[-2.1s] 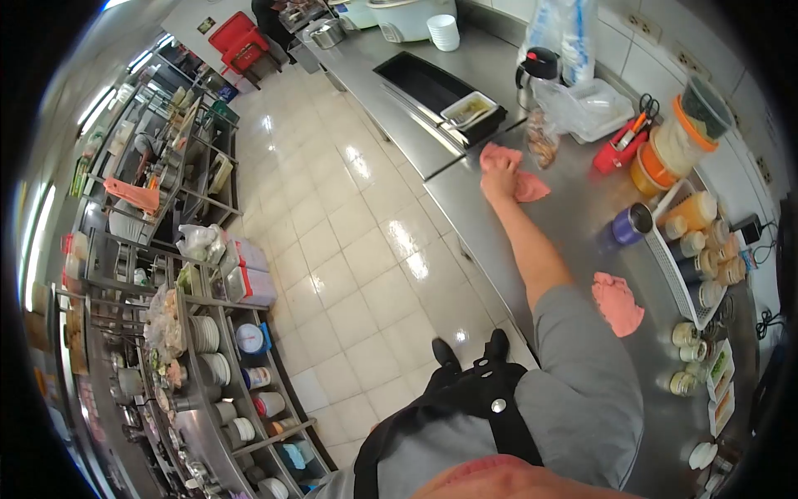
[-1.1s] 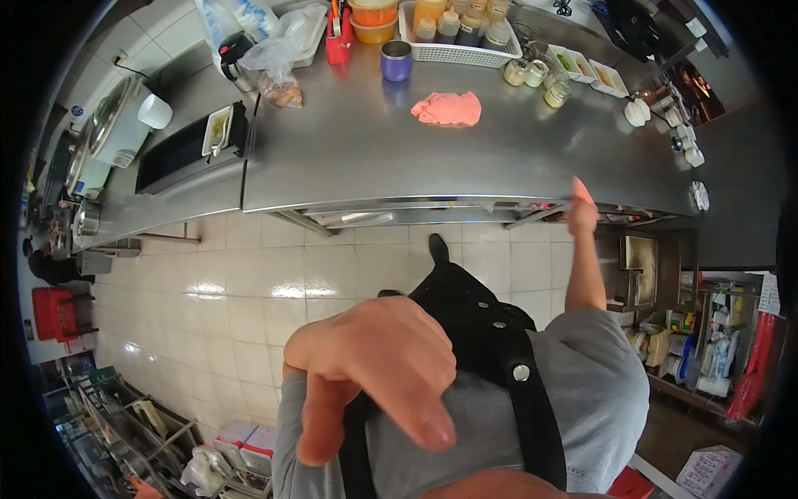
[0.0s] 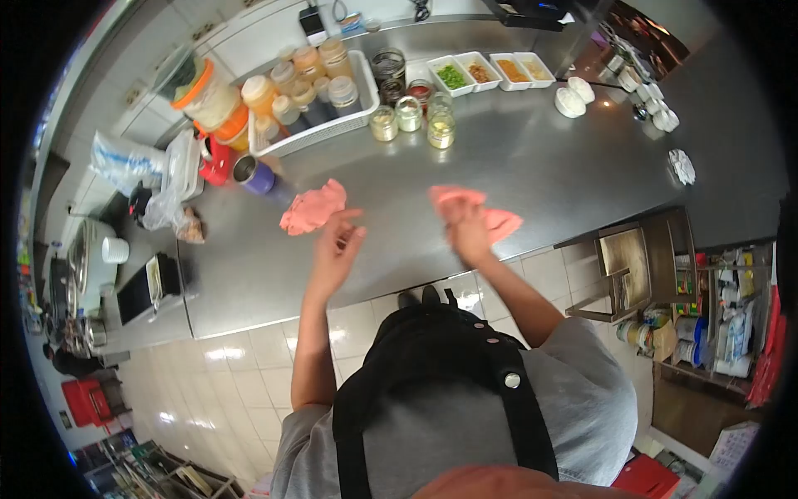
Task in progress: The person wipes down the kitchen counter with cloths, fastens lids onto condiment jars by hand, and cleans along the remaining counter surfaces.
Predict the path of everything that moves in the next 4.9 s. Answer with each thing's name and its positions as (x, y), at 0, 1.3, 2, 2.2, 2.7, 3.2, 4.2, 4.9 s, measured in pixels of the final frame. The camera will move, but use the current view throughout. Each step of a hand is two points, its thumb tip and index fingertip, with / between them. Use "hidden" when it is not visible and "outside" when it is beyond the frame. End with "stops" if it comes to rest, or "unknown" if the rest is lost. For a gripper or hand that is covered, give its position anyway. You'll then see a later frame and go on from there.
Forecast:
pink cleaning cloth: (476, 213) (622, 146) (623, 190) (622, 207) (615, 261) (491, 266) (506, 391) (528, 430)
crumpled pink cloth: (313, 207) (392, 217) (393, 224) stops
left hand: (357, 235)/(354, 215) (416, 232)/(394, 212) (431, 338)/(399, 343) (451, 413)/(431, 425) (500, 423)/(497, 422) (455, 403)/(447, 395) (485, 407)/(475, 407) (522, 456)/(518, 454)
right hand: (457, 225)/(453, 205) (616, 150)/(621, 142) (636, 201)/(639, 183) (616, 224)/(615, 203) (599, 262)/(592, 247) (487, 276)/(479, 267) (519, 380)/(503, 377) (541, 389)/(538, 385)

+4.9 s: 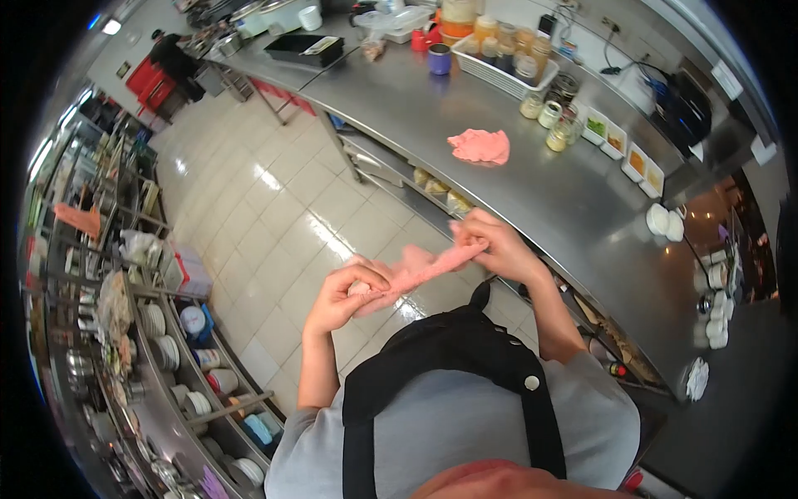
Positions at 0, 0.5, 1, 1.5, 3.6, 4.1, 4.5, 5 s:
pink cleaning cloth: (414, 272) (436, 261) (532, 236) (585, 213) (571, 183) (553, 174) stops
glass jar of yellowish condiment: (559, 137) (559, 137) (559, 137) (559, 137) (559, 137) (560, 135) (504, 123) (502, 124)
red jar lid: hidden hidden hidden hidden hidden (486, 93) (474, 105) (506, 110)
red jar lid: hidden hidden hidden hidden hidden (476, 94) (463, 110) (460, 112)
left hand: (381, 287)/(382, 283) (404, 261)/(403, 251) (480, 218)/(482, 206) (527, 239)/(532, 236) unknown
right hand: (461, 253)/(463, 244) (464, 258)/(455, 253) (560, 223)/(563, 201) (584, 269)/(582, 262) (557, 191)/(573, 184) (541, 123)/(565, 134) (493, 116)/(517, 120) (490, 118)/(514, 117)

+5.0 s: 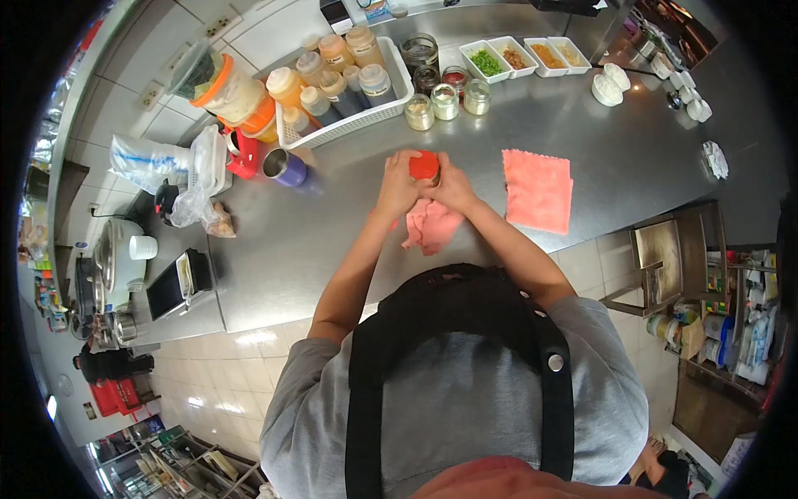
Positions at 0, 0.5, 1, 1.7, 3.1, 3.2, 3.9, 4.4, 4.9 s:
glass jar of yellowish condiment: (425, 173) (425, 171) (423, 171) (430, 175) (431, 175) (429, 173) (424, 177) (411, 184) (411, 183)
red jar lid: (424, 165) (410, 153) (405, 173) (430, 167) (430, 166) (427, 165) (421, 168) (407, 175) (403, 168)
red jar lid: hidden hidden hidden hidden hidden hidden hidden outside (358, 166)
left hand: (427, 182)/(419, 153) (421, 162)/(416, 138) (407, 184)/(406, 160) (433, 177)/(436, 156) (433, 179)/(416, 158) (431, 178)/(416, 151) unknown
right hand: (416, 188)/(432, 156) (416, 189)/(435, 156) (416, 189)/(433, 158) (417, 190)/(433, 162) (416, 191)/(433, 158) (416, 191)/(433, 158) (416, 190)/(434, 158) (409, 196)/(420, 157) (467, 101)/(495, 82)

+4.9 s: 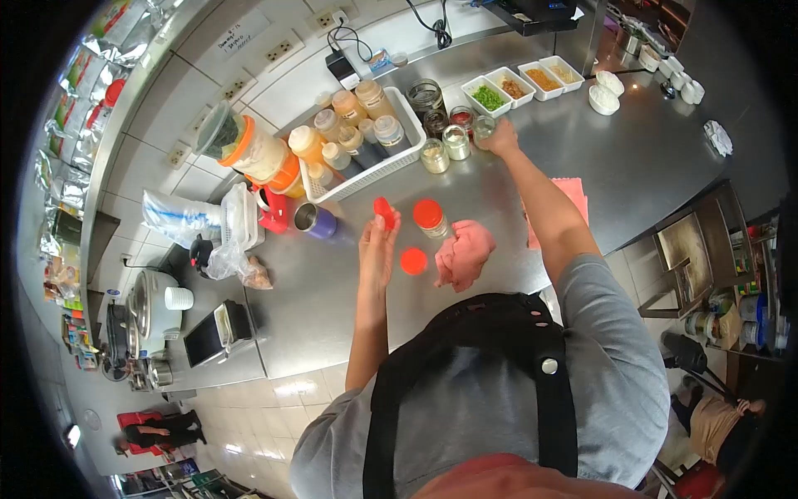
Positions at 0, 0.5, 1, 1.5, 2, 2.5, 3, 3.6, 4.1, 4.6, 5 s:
glass jar of pale condiment: (485, 132) (474, 187) (478, 203) (476, 204) (475, 202) (474, 203) (476, 204) (471, 207) (475, 205) (474, 205) (467, 209)
red jar lid: (384, 213) (456, 196) (474, 196) (476, 196) (474, 192) (473, 194) (475, 193) (470, 202) (474, 198) (473, 195) (466, 202)
left hand: (374, 215)/(383, 209) (466, 209)/(455, 182) (476, 205)/(477, 180) (474, 209)/(477, 186) (482, 209)/(477, 186) (477, 206)/(473, 183) (470, 195)/(472, 172) (476, 207)/(476, 189) (476, 208)/(469, 188) (474, 209)/(467, 183) (465, 222)/(474, 194)
right hand: (476, 138)/(498, 115) (467, 200)/(483, 169) (465, 216)/(478, 182) (464, 218)/(478, 184) (464, 219)/(476, 186) (464, 218)/(475, 186) (465, 219)/(472, 186) (464, 219)/(474, 184) (463, 216)/(475, 185) (464, 219)/(473, 185) (460, 225)/(472, 189)

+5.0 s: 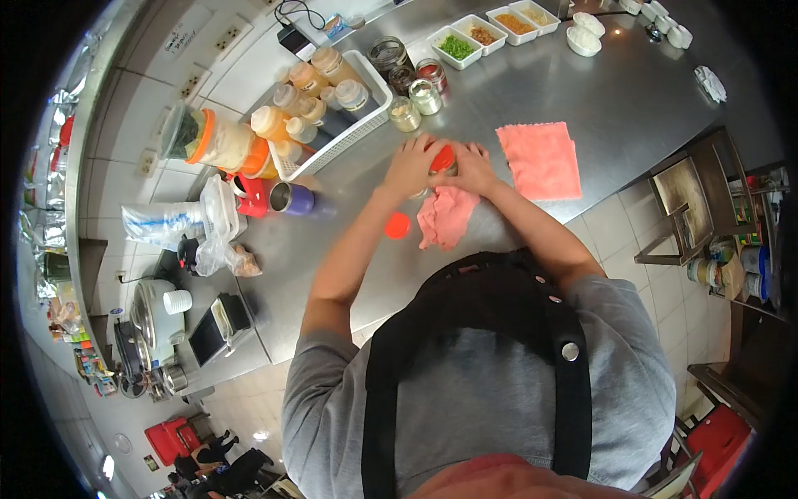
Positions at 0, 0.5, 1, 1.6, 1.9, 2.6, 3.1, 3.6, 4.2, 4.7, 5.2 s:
glass jar of pale condiment: (445, 165) (342, 195) (326, 202) stops
glass jar of white condiment: (425, 97) (425, 97) (425, 97) (425, 97) (425, 97) (424, 97) (431, 113) (426, 159) (431, 174) (430, 173) (402, 186)
red jar lid: (441, 157) (335, 188) (319, 198) stops
red jar lid: hidden hidden hidden hidden hidden (76, 89) (378, 193) (420, 192) (427, 166) (425, 165) (400, 175)
red jar lid: hidden hidden hidden hidden hidden hidden (382, 216) (419, 214) hidden hidden hidden
left hand: (442, 179)/(449, 148) (346, 195)/(328, 175) unknown
right hand: (439, 183)/(447, 144) (442, 221)/(434, 200) (440, 218)/(435, 198) (440, 217)/(437, 198) (441, 217)/(436, 196) (427, 107)/(429, 72) (433, 122)/(427, 93) (427, 214)/(404, 178) (438, 171)/(415, 164) (408, 158)/(434, 149) (395, 178)/(412, 164)

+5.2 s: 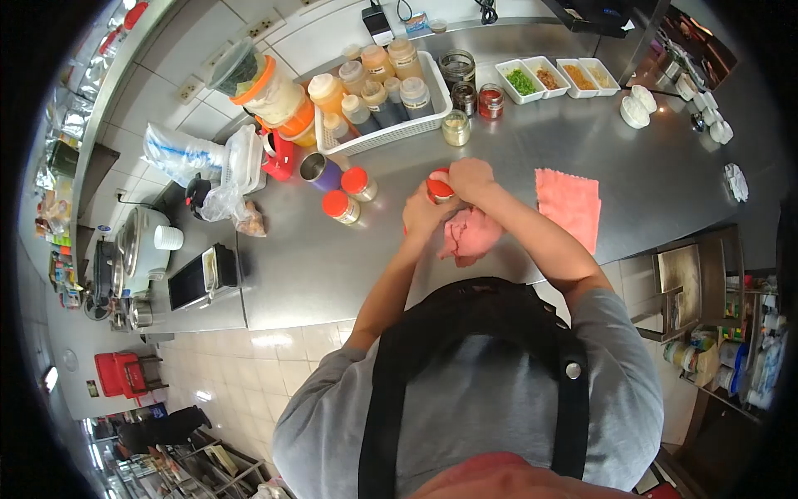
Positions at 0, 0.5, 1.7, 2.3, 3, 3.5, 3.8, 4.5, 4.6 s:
glass jar of white condiment: (440, 193) (414, 200) (391, 200) (391, 200) (391, 200) hidden hidden hidden hidden
glass jar of beige condiment: (456, 128) (456, 128) hidden (445, 192) (436, 193) (389, 191) stops
glass jar of red condiment: (490, 102) (490, 102) (490, 102) (490, 102) (490, 102) (490, 102) (490, 102) (491, 113) (493, 125)
red jar lid: (416, 230) (416, 230) (416, 230) (416, 230) (416, 230) (418, 235) (478, 109) (489, 101) (489, 113)
red jar lid: (440, 183) (412, 190) (381, 186) stops
red jar lid: hidden hidden hidden (440, 183) (435, 184) (381, 182) stops
left hand: (462, 200)/(436, 183) (429, 208)/(403, 192) (464, 180)/(453, 163) (408, 172)/(397, 142) (439, 199)/(440, 172) (391, 194)/(387, 166) (389, 193)/(383, 166) (391, 194)/(384, 167) (400, 193)/(391, 164)
right hand: (434, 184)/(453, 176) (413, 182)/(435, 163) (439, 207)/(448, 187) (436, 207)/(448, 173) (434, 210)/(444, 176) (423, 244)/(410, 228) (473, 120)/(473, 96) (490, 112)/(483, 94) (491, 125)/(486, 107)

